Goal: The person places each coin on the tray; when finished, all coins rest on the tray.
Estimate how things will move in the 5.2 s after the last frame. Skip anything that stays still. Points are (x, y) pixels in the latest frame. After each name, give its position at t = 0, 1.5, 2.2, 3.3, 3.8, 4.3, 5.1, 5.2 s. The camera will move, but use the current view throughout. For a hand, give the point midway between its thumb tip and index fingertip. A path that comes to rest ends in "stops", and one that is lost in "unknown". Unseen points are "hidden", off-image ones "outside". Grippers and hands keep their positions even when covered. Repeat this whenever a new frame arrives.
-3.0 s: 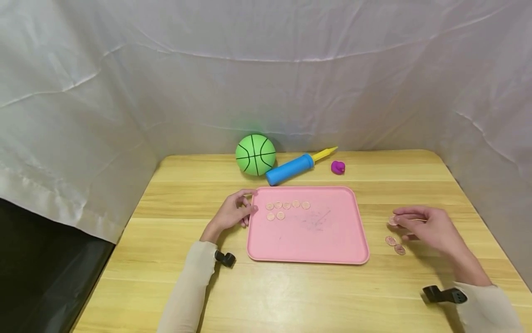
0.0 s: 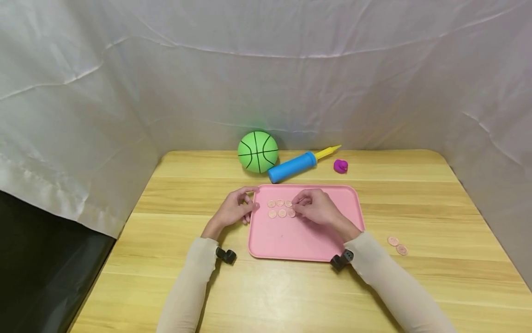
pale pink coin: (392, 240) (392, 240) (392, 240) (392, 240) (392, 239) (392, 238) (383, 232) (378, 232)
right hand: (295, 206) (357, 204) (376, 223) (387, 236) (388, 236) (388, 235) (382, 233) (378, 233)

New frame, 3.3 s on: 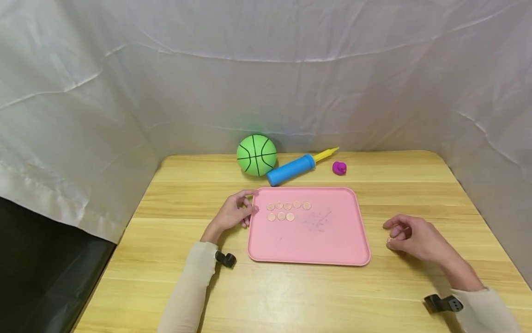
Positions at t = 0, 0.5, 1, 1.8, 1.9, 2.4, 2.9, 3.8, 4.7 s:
pale pink coin: (390, 241) (390, 240) (391, 239) (381, 233) (377, 234) (363, 229) (349, 224) (317, 215) (302, 217)
right hand: (386, 237) (388, 237) (387, 236) (381, 234) (377, 234) (363, 227) (349, 222) (319, 214) (304, 212)

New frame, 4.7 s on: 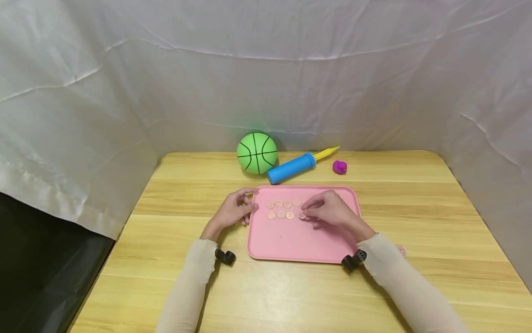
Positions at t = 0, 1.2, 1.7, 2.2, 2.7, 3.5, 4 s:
right hand: (304, 211) (308, 204) (326, 204) (346, 210) (371, 217) (396, 242) (392, 240)

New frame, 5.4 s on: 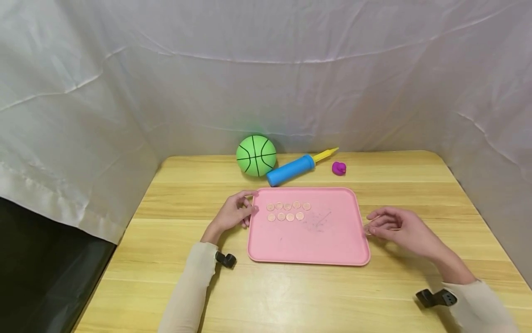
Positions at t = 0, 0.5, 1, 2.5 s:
pale pink coin: (367, 230) (348, 223) (327, 217) (310, 214)
right hand: (371, 224) (351, 217) (331, 212) (317, 209)

